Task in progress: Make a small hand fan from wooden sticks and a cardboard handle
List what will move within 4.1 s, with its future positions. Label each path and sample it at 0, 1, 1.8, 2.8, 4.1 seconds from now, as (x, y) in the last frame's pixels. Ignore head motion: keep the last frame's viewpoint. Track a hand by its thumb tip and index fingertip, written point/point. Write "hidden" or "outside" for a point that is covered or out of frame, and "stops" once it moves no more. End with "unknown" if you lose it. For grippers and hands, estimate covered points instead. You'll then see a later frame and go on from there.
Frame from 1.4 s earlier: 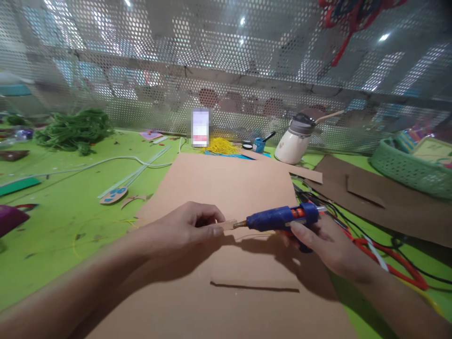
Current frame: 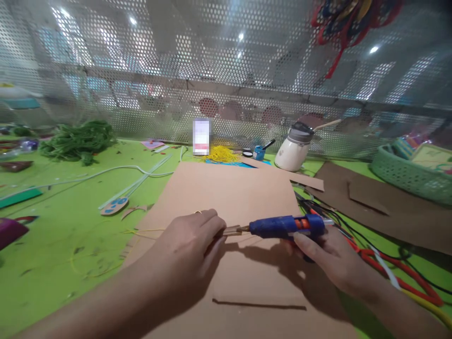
blue hot glue gun: (286, 227) (286, 234) (284, 233) (285, 234) (279, 234)
right hand: (291, 234)/(295, 254) (288, 245)/(282, 252) (288, 244)/(282, 250) (286, 244)/(287, 256) (284, 243)/(279, 245)

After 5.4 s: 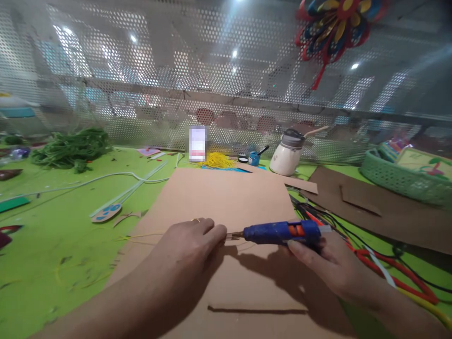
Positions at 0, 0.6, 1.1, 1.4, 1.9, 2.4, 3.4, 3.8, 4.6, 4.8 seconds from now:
right hand: (284, 243)/(297, 262) (285, 240)/(288, 255) (285, 242)/(287, 256) (283, 247)/(283, 260) (286, 242)/(289, 257) (284, 240)/(286, 256) (287, 239)/(299, 261) (286, 235)/(298, 258) (291, 231)/(301, 258) (290, 233)/(300, 258)

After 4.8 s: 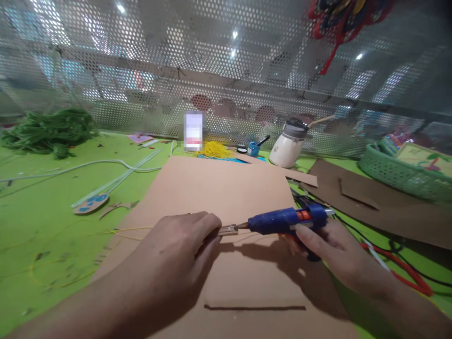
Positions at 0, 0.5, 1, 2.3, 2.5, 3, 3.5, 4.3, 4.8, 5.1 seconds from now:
blue hot glue gun: (287, 221) (287, 220) (292, 222) (300, 223) (299, 223) (301, 224) (301, 224) (297, 223) (299, 219) (297, 224)
narrow cardboard strip with yellow string: (225, 231) (226, 229) (229, 228) (232, 236) (232, 237) (232, 237) (234, 239) stops
left hand: (218, 235)/(211, 255) (215, 235)/(211, 251) (208, 245)/(221, 236) (212, 250)/(224, 248) (210, 250)/(224, 247) (211, 248)/(223, 249) (209, 257)/(223, 257) (212, 256)/(223, 262) (213, 252)/(225, 254) (217, 253)/(230, 250)
right hand: (293, 228)/(301, 253) (293, 226)/(301, 251) (296, 232)/(300, 253) (309, 233)/(323, 255) (306, 230)/(312, 251) (308, 232)/(306, 250) (308, 233)/(310, 253) (305, 232)/(318, 258) (307, 228)/(300, 247) (305, 233)/(302, 252)

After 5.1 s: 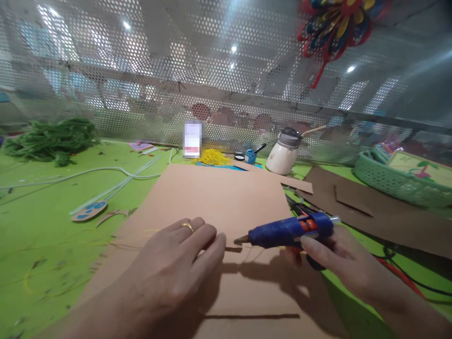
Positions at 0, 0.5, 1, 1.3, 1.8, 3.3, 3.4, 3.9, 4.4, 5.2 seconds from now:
blue hot glue gun: (290, 231) (292, 226) (293, 231) (292, 230) (289, 228) (296, 220) (291, 221) (290, 227) (291, 227) (326, 204)
narrow cardboard strip with yellow string: (230, 249) (231, 250) (231, 251) (231, 252) (232, 251) (226, 236) (227, 237) (225, 236) (223, 234) (224, 228)
left hand: (212, 260)/(225, 256) (209, 263)/(228, 251) (210, 262)/(229, 252) (209, 262)/(228, 252) (211, 262)/(229, 251) (200, 249)/(221, 234) (200, 249)/(221, 236) (198, 251)/(220, 234) (197, 246)/(219, 233) (228, 233)/(220, 251)
right hand: (297, 239)/(295, 259) (300, 233)/(301, 258) (300, 234)/(304, 255) (298, 236)/(304, 256) (295, 233)/(295, 255) (303, 222)/(289, 241) (299, 225)/(285, 243) (299, 229)/(283, 250) (299, 229)/(286, 246) (329, 204)/(308, 225)

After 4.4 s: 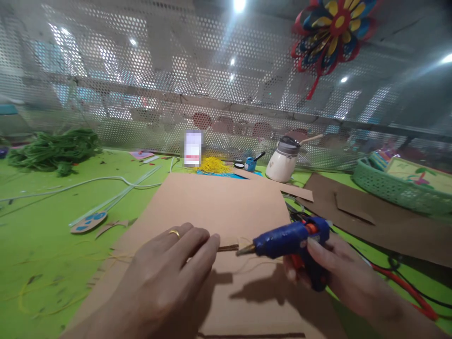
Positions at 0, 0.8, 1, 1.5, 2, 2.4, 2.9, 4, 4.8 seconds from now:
blue hot glue gun: (293, 239) (317, 216) (314, 224) (307, 232) (287, 193) (253, 185) (250, 190) (258, 197) (258, 197)
narrow cardboard strip with yellow string: (225, 247) (226, 241) (221, 246) (219, 241) (227, 246) (229, 252) (231, 251) (229, 250) (231, 292)
left hand: (199, 260)/(221, 245) (230, 246)/(222, 264) (227, 245)/(220, 264) (223, 248)/(213, 269) (219, 255)/(222, 263) (219, 257)/(224, 268) (225, 258)/(226, 269) (224, 255)/(218, 275) (223, 290)/(220, 300)
right hand: (301, 241)/(289, 259) (330, 216)/(310, 237) (325, 225)/(302, 241) (314, 233)/(295, 247) (281, 196)/(281, 192) (252, 188)/(252, 179) (256, 197)/(252, 187) (321, 232)/(314, 228) (268, 312)/(271, 324)

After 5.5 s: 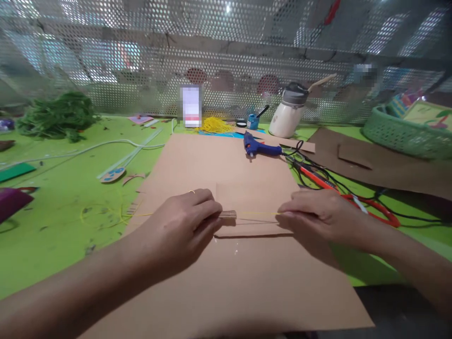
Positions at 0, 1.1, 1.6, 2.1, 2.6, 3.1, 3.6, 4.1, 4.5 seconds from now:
narrow cardboard strip with yellow string: (225, 215) (225, 219) (222, 221) (219, 224) (219, 225) (221, 222) stops
left hand: (221, 217)/(220, 226) (217, 220)/(217, 234) (213, 223)/(214, 238) (212, 225)/(209, 242) (208, 225)/(208, 239) (209, 225)/(210, 239) (221, 224)/(211, 234) stops
right hand: (285, 215)/(280, 223) (255, 237)/(254, 247) (256, 235)/(256, 246) (258, 234)/(257, 246) (253, 235)/(254, 248) (253, 220)/(254, 232) (251, 223)/(253, 233) (235, 229)/(238, 233) (233, 227)/(237, 236)

